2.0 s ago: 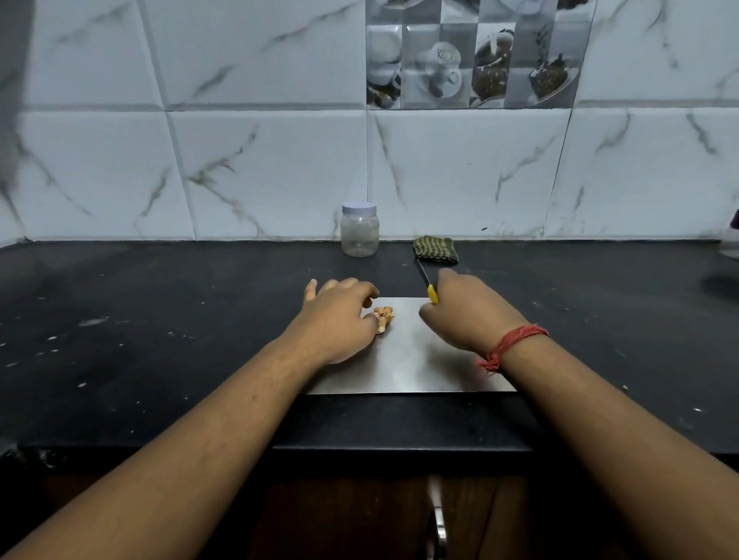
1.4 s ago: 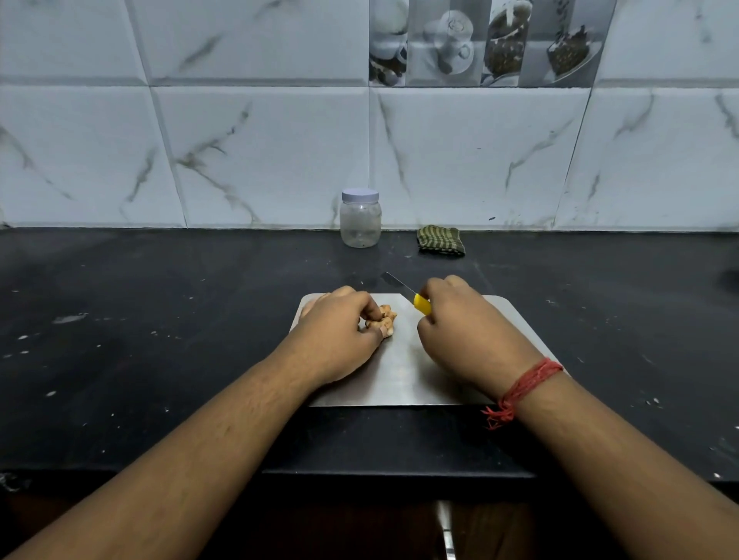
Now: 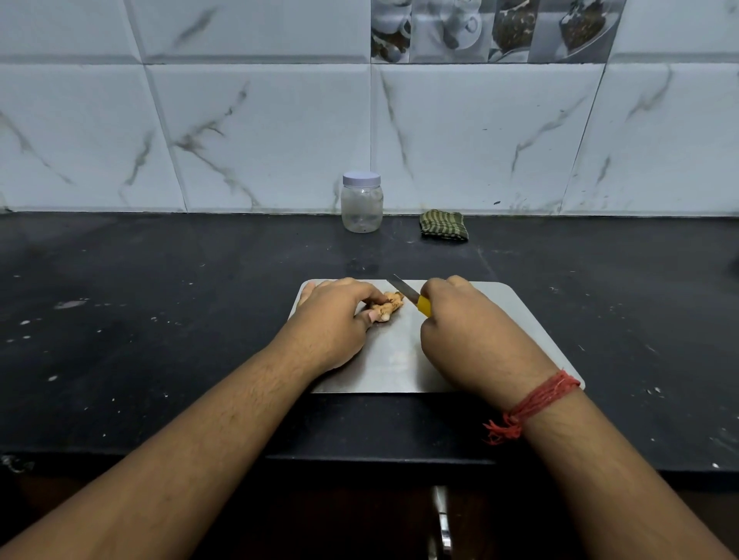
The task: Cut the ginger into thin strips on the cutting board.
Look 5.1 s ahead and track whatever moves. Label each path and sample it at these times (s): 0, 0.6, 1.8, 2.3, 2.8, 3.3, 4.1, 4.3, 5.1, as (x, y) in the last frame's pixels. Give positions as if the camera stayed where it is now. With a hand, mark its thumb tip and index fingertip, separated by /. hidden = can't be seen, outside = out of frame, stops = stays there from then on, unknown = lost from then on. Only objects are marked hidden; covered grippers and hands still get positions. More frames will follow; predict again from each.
yellow-handled knife: (419, 300) (420, 311) (404, 309) (406, 315) (456, 329) (477, 336) (464, 323) (465, 328) (447, 330)
ginger piece: (386, 307) (387, 309) (391, 311) (393, 312) (392, 310) (391, 311) (396, 317) stops
tiny ginger sliver: hidden hidden hidden hidden (425, 313) hidden hidden hidden (490, 314)
left hand: (378, 304)/(387, 294) (394, 307)/(387, 305) (395, 312)/(391, 316) (396, 312)/(388, 319) (395, 309)/(391, 306) (398, 307)/(392, 304) (379, 296)/(388, 290) (388, 306)/(395, 293) (399, 309)/(387, 297)
right hand: (440, 316)/(426, 314) (439, 329)/(426, 324) (432, 338)/(413, 318) (434, 349)/(416, 327) (486, 349)/(471, 341) (509, 361)/(492, 348) (495, 346)/(474, 328) (490, 348)/(471, 331) (469, 351)/(451, 335)

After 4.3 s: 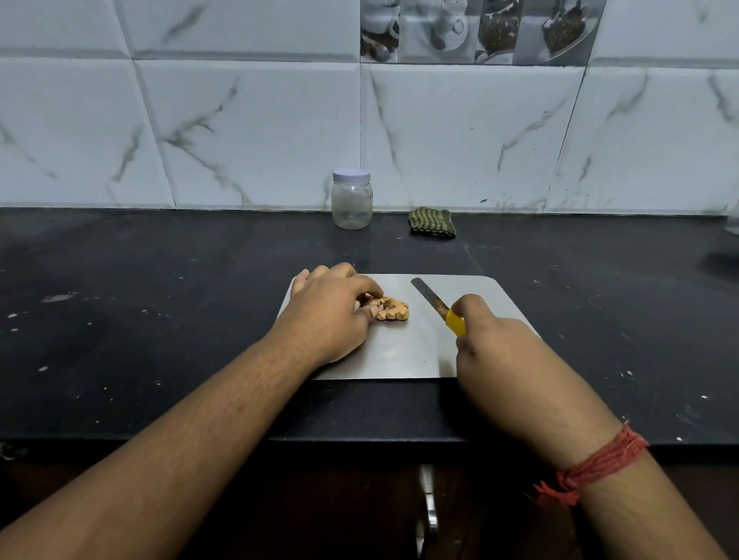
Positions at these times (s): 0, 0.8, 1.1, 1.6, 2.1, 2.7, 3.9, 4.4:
yellow-handled knife: (449, 316) (432, 318) (409, 324) (388, 312) (384, 311) (377, 306) (439, 328) (507, 309)
ginger piece: (387, 309) (386, 307) (384, 308) (379, 307) (377, 307) (374, 307) (360, 311) hidden
left hand: (376, 298)/(384, 286) (387, 301)/(375, 290) (382, 301)/(369, 297) (376, 301)/(367, 306) (376, 302)/(368, 306) (377, 301)/(366, 305) (376, 306)/(383, 307) (392, 303)/(389, 307)
right hand: (472, 335)/(455, 319) (453, 337)/(435, 322) (427, 342)/(414, 330) (415, 335)/(399, 306) (411, 335)/(394, 296) (399, 338)/(388, 296) (466, 353)/(447, 333) (531, 336)/(514, 319)

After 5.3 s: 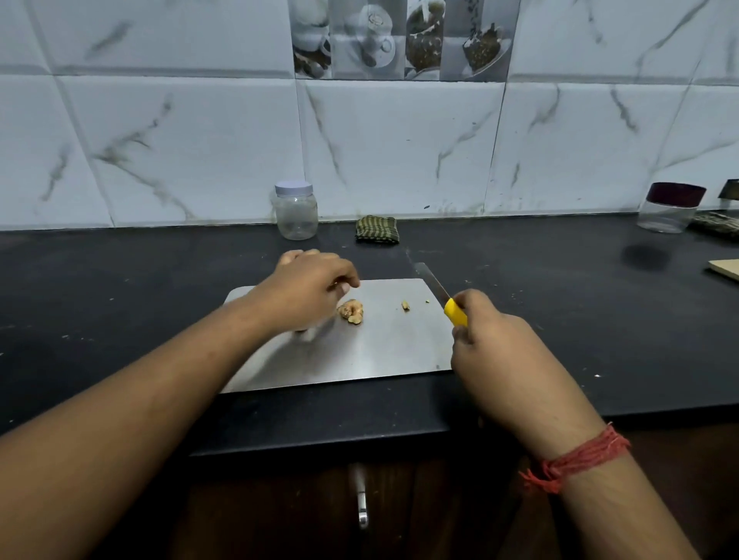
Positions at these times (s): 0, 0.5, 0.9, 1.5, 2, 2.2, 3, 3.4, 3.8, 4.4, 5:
yellow-handled knife: (448, 304) (351, 298) (340, 300) (334, 319) (327, 320) (326, 319) (315, 321) (308, 316) (310, 319) stops
left hand: (345, 280)/(360, 283) (295, 317)/(308, 307) (301, 318)/(293, 313) (303, 314)/(300, 301) (306, 310)/(309, 290) (312, 311)/(307, 298) (314, 314)/(301, 306) (313, 315)/(300, 308) stops
right hand: (469, 321)/(452, 312) (372, 317)/(356, 304) (359, 313)/(341, 299) (344, 336)/(341, 294) (345, 343)/(332, 304) (342, 341)/(332, 300) (332, 346)/(325, 294) (333, 345)/(316, 326) (334, 347)/(319, 319) (335, 345)/(320, 319) (337, 347)/(327, 320)

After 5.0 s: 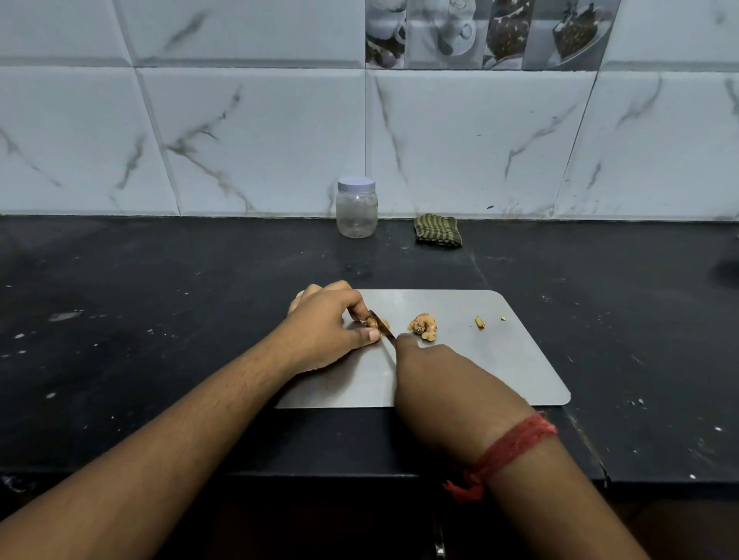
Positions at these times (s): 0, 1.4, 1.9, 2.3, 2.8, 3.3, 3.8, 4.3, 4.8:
yellow-handled knife: (390, 336) (427, 337) (444, 328) (444, 351) (430, 354) (410, 351) (405, 347) stops
ginger piece: (373, 323) (376, 333) (381, 333) (380, 334) (375, 332) (375, 334) (376, 330) (377, 330) (380, 337)
left hand: (380, 327)/(365, 323) (374, 317)/(361, 316) (385, 323)/(389, 316) (388, 329)/(389, 310) (378, 332)/(377, 316) (379, 326)/(373, 310) (384, 327)/(372, 320) (384, 329)/(366, 327) (381, 318)/(375, 311)
right hand: (417, 371)/(402, 337) (454, 361)/(429, 330) (481, 354)/(462, 345) (471, 378)/(440, 351) (459, 382)/(429, 346) (427, 380)/(409, 335) (426, 375)/(405, 336) (422, 373)/(405, 350) (424, 377)/(406, 356)

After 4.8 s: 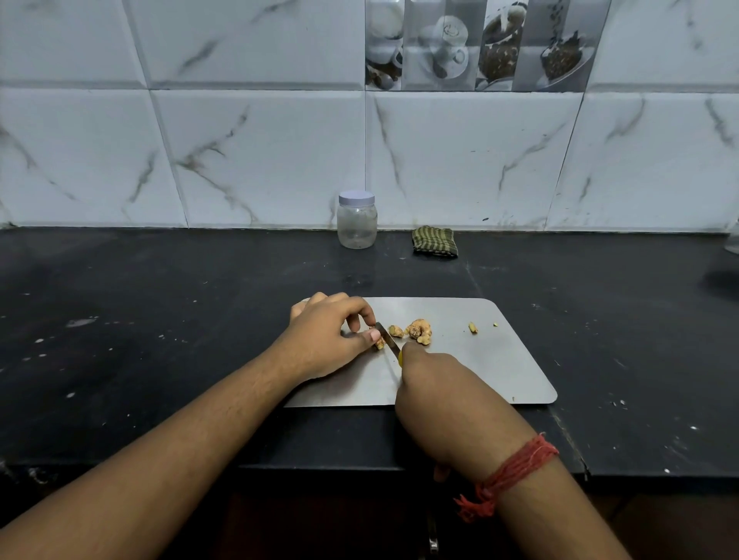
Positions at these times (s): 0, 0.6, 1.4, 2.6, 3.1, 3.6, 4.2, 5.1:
yellow-handled knife: (397, 352) (396, 347) (386, 344) (383, 344) (379, 341) (398, 375) (394, 361) (404, 357)
left hand: (380, 324)/(373, 317) (377, 329)/(368, 331) (380, 339)/(368, 337) (372, 330)/(367, 336) stops
right hand: (418, 378)/(402, 359) (417, 372)/(400, 347) (407, 379)/(397, 359) (402, 381)/(394, 358) (388, 377)/(387, 363) (419, 408)/(403, 385) (416, 394)/(401, 369) (426, 398)/(414, 366)

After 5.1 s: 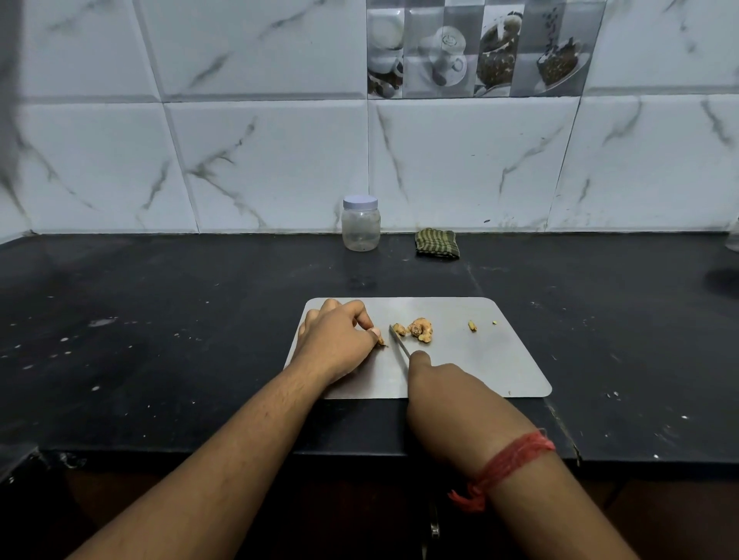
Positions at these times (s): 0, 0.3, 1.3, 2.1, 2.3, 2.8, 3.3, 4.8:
yellow-handled knife: (405, 351) (418, 353) (430, 346) (449, 339) (448, 343) (451, 348) (439, 368) (413, 372)
ginger piece: (380, 341) (380, 340) (381, 335) (388, 326) (388, 334) (386, 355) stops
left hand: (377, 328)/(371, 332) (376, 327)/(375, 330) (388, 329)/(382, 318) (380, 322)/(378, 333) (387, 337)/(378, 354) (382, 343)/(398, 332) (395, 345)/(393, 331) (396, 348)/(388, 351)
right hand: (426, 389)/(415, 360) (441, 385)/(425, 366) (440, 366)/(429, 349) (465, 359)/(450, 353) (463, 359)/(449, 356) (466, 366)/(451, 361) (453, 383)/(439, 380) (426, 391)/(423, 393)

